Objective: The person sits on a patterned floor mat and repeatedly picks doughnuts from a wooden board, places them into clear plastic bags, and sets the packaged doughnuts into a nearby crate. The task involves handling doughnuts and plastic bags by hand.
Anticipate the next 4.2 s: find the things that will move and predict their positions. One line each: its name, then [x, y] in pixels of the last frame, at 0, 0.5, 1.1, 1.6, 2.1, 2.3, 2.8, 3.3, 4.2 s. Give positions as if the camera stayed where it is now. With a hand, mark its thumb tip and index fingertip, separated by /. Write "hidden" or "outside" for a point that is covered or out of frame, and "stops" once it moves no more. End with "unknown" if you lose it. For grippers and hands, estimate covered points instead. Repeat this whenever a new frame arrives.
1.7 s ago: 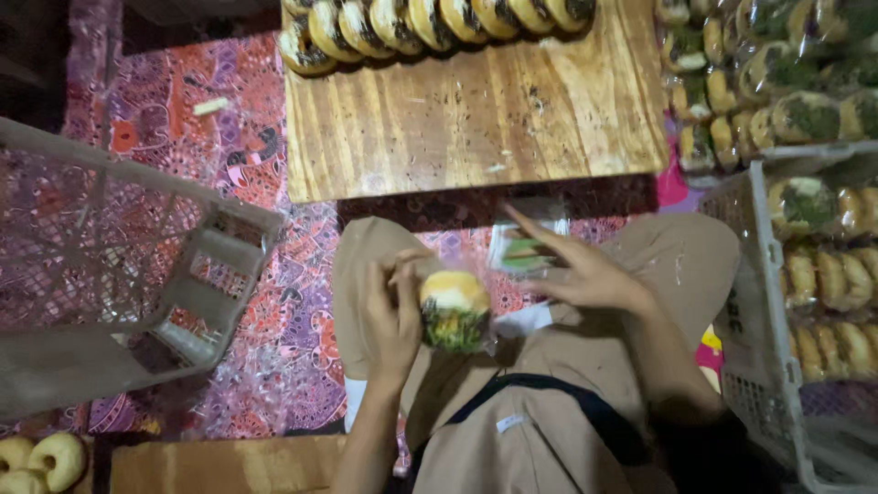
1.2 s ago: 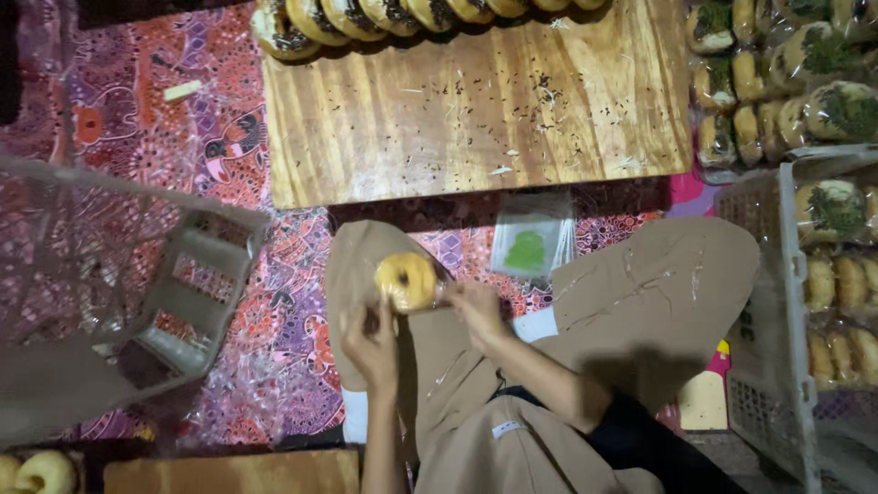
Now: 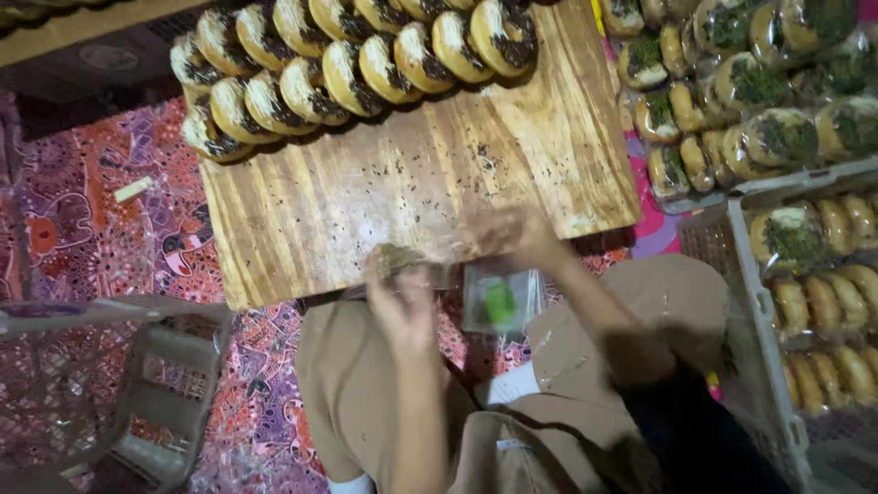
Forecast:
chocolate sprinkle and cream doughnut: [503, 36] [536, 151] [477, 327] [413, 430] [403, 431] [345, 460] [402, 385] [461, 450] [378, 343]
clear plastic bag with green logo: [432, 255] [320, 335] [364, 306] [388, 393] [369, 432] [347, 465] [394, 394] [459, 476] [374, 353]
left hand: [379, 249]/[390, 242] [273, 341]/[307, 302] [317, 319]/[347, 273] [330, 357]/[344, 329] [328, 437]/[318, 350] outside/[338, 357] [380, 392]/[370, 325] [436, 476]/[431, 478] [316, 335]/[319, 332]
right hand: [480, 257]/[476, 230] [546, 176]/[581, 93] [492, 336]/[513, 264] [458, 429]/[468, 372] [442, 431]/[448, 376] [411, 457]/[416, 402] [425, 401]/[418, 383] outside/[453, 470] [395, 296]/[399, 304]

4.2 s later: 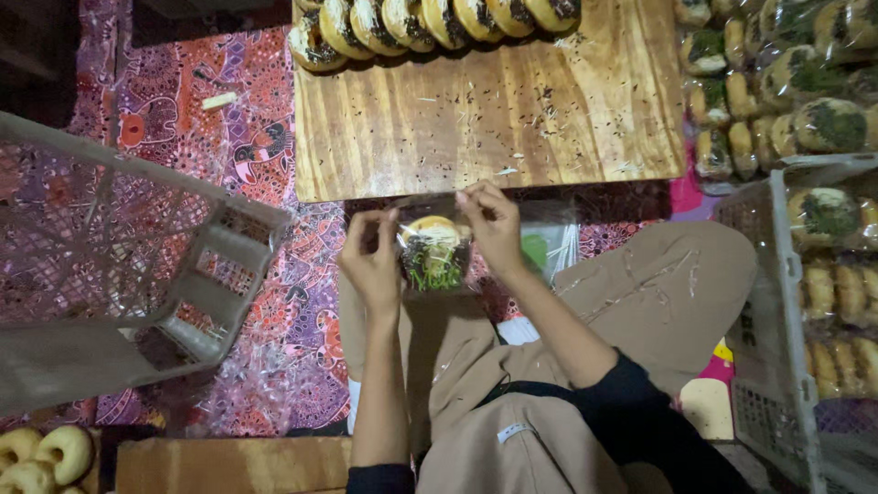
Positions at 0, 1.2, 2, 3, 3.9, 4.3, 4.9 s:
chocolate sprinkle and cream doughnut: [432, 252] [451, 226] stops
chocolate sprinkle and cream doughnut: [553, 10] [553, 10] [553, 10] [543, 88] [431, 223] [532, 299] [535, 285]
clear plastic bag with green logo: [432, 252] [452, 227] stops
clear plastic bag with green logo: [538, 244] [535, 233] [568, 185] [410, 203] [422, 219] [529, 294] [531, 282]
left hand: [390, 219]/[390, 221] [522, 235]/[499, 221] [522, 194]/[515, 166] [357, 197]/[389, 172] [419, 233]/[438, 187] [484, 263]/[489, 236] [523, 324]/[518, 308]
right hand: [457, 209]/[457, 218] [541, 251]/[536, 243] [538, 249]/[541, 192] [524, 133]/[580, 86] [476, 253]/[478, 195] [540, 297]/[515, 272] [555, 326]/[551, 312]

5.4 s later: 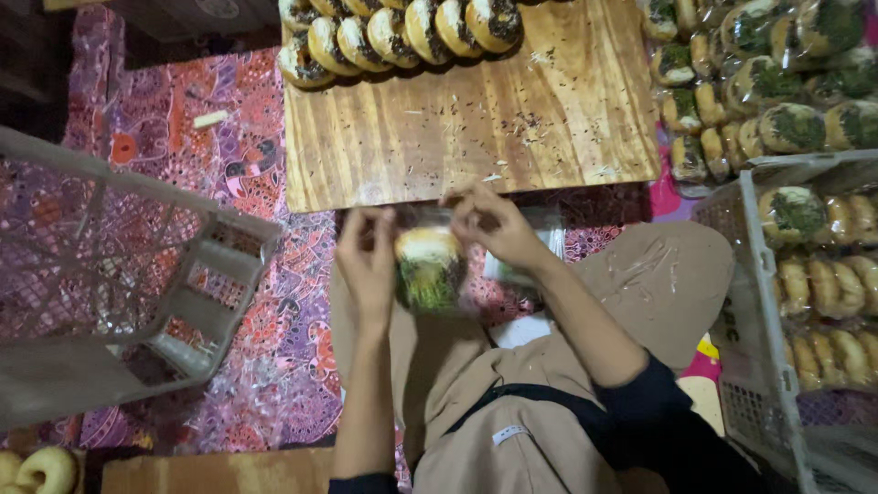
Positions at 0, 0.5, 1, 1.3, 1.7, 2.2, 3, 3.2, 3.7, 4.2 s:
chocolate sprinkle and cream doughnut: [446, 226] [446, 226] [445, 234] [497, 239] [497, 274] [446, 315] [390, 292] [391, 298] [446, 240] [451, 231]
chocolate sprinkle and cream doughnut: [429, 266] [430, 271] [370, 292] [412, 255] [447, 232] [442, 232] [442, 232] [442, 232] hidden hidden
clear plastic bag with green logo: [447, 227] [447, 227] [444, 232] [499, 238] [498, 273] [446, 315] [390, 293] [391, 299] [446, 242] [452, 233]
clear plastic bag with green logo: [429, 266] [433, 275] [371, 297] [414, 258] [445, 233] [442, 233] [442, 233] [442, 233] hidden hidden
left hand: [392, 216]/[393, 225] [400, 268]/[395, 279] [339, 294]/[334, 301] [384, 259]/[378, 265] [442, 244]/[441, 244] [414, 285]/[418, 288] [367, 316]/[370, 323] [372, 319]/[374, 329] [415, 235]/[405, 232] [487, 243]/[450, 212]
right hand: [465, 239]/[459, 220] [462, 283]/[469, 282] [478, 249]/[465, 244] [526, 241]/[522, 231] [541, 265]/[540, 259] [477, 281]/[473, 281] [428, 292]/[430, 293] [424, 296]/[427, 299] [528, 255]/[541, 246] [532, 254]/[529, 248]

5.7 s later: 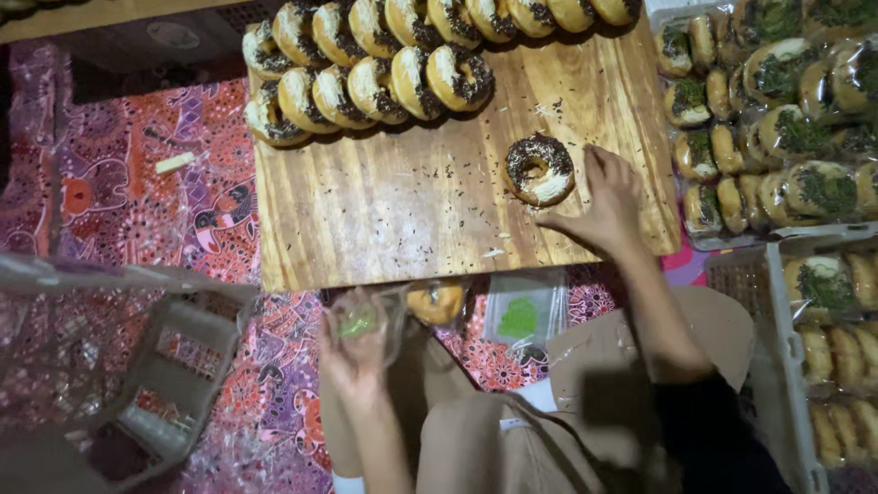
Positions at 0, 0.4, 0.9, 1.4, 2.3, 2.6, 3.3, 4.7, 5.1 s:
chocolate sprinkle and cream doughnut: [539, 170] [483, 299] [486, 349] [512, 371] [523, 363] [522, 367] [508, 397] [481, 417] [499, 409]
clear plastic bag with green logo: [364, 322] [380, 305] [402, 352] [420, 341] [431, 344] [431, 350] [440, 392] [385, 462] [394, 435]
left hand: [319, 317]/[332, 311] [345, 303]/[362, 287] [373, 332]/[383, 314] [374, 326]/[390, 311] [381, 334]/[405, 307] [382, 338]/[406, 309] [369, 368]/[387, 332] [401, 413]/[412, 355] [411, 411]/[406, 359]
right hand: [542, 214]/[588, 144] [490, 331]/[504, 252] [497, 376]/[512, 310] [523, 392]/[541, 329] [532, 386]/[550, 326] [532, 391]/[551, 327] [523, 415]/[522, 359] [483, 439]/[509, 374] [497, 431]/[524, 364]

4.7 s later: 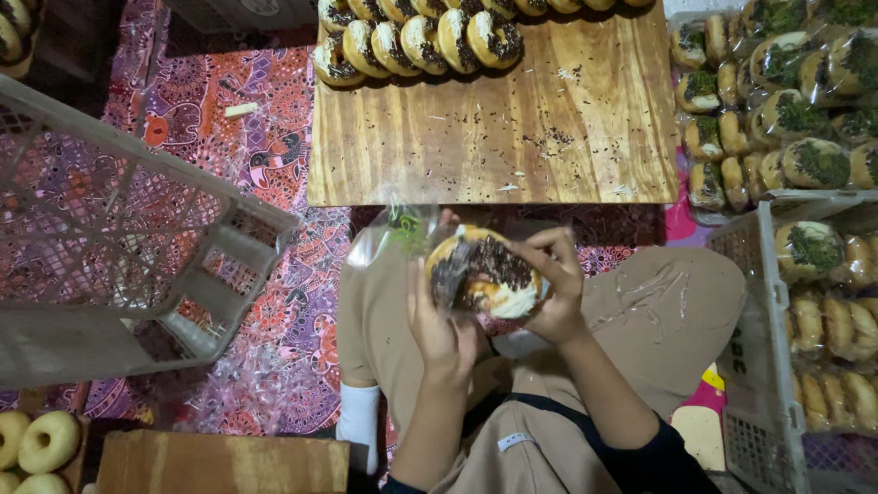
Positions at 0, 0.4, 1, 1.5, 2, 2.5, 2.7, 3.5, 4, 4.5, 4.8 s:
chocolate sprinkle and cream doughnut: [486, 273] [501, 261] [500, 254] [485, 266] [464, 280] [449, 274] [453, 272] [518, 301] [529, 288] [458, 318] [452, 337]
clear plastic bag with green logo: [412, 236] [418, 235] [420, 238] [412, 256] [416, 274] [427, 269] [438, 264] [515, 298] [529, 288] [460, 317] [454, 335]
left hand: [422, 255]/[435, 220] [429, 265]/[429, 234] [414, 249]/[418, 243] [441, 265]/[442, 216] [454, 318]/[431, 215] [392, 284]/[417, 220] [418, 272]/[445, 222] [465, 262]/[471, 242] [523, 326]/[510, 318] [435, 303]/[437, 302] [404, 286]/[413, 294]
right hand: [486, 303]/[513, 242] [498, 291]/[526, 230] [495, 287]/[525, 235] [481, 293]/[505, 238] [480, 315]/[479, 243] [475, 305]/[469, 238] [475, 299]/[483, 245] [512, 287]/[497, 257] [545, 327]/[535, 305] [604, 242]/[602, 217] [484, 315]/[490, 298]

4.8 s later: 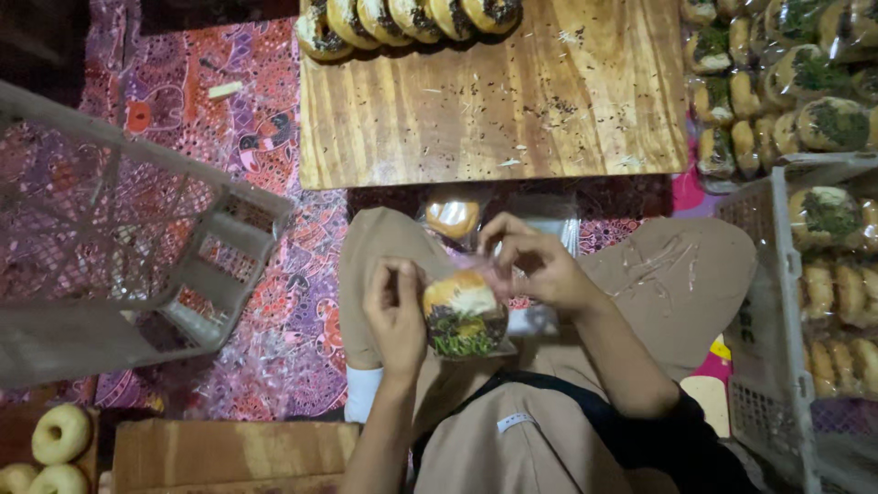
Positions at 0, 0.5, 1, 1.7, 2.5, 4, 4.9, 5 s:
doughnut in clear plastic bag: hidden hidden hidden [447, 217] [665, 259] hidden hidden hidden
chocolate sprinkle and cream doughnut: [451, 217] [451, 217] [447, 228] [440, 245] [663, 309] [843, 403] stops
chocolate sprinkle and cream doughnut: hidden hidden hidden [447, 233] [659, 284] hidden hidden hidden
chocolate sprinkle and cream doughnut: [464, 316] [407, 248] [451, 228] [450, 282] [644, 346] [821, 407] stops
clear plastic bag with green logo: [451, 217] [451, 217] [447, 228] [440, 245] [663, 309] [843, 403] stops
clear plastic bag with green logo: hidden hidden hidden [447, 233] [659, 284] hidden hidden hidden
clear plastic bag with green logo: [465, 314] [407, 250] [451, 228] [450, 282] [644, 346] [821, 407] stops
clear plastic bag with green logo: [542, 226] [542, 226] [542, 226] [542, 226] [542, 226] [543, 251] [658, 171] [653, 169]
left hand: [411, 265]/[421, 273] [372, 261]/[367, 261] [417, 235]/[410, 241] [449, 284]/[417, 229] [536, 292]/[541, 264] [527, 273]/[509, 249] [538, 225]/[531, 218] [544, 223]/[530, 200]
right hand: [497, 292]/[502, 274] [440, 247]/[441, 251] [459, 232]/[470, 226] [451, 295]/[474, 222] [643, 341]/[683, 290] [540, 248]/[544, 245] [636, 189]/[650, 145] [634, 191]/[637, 156]

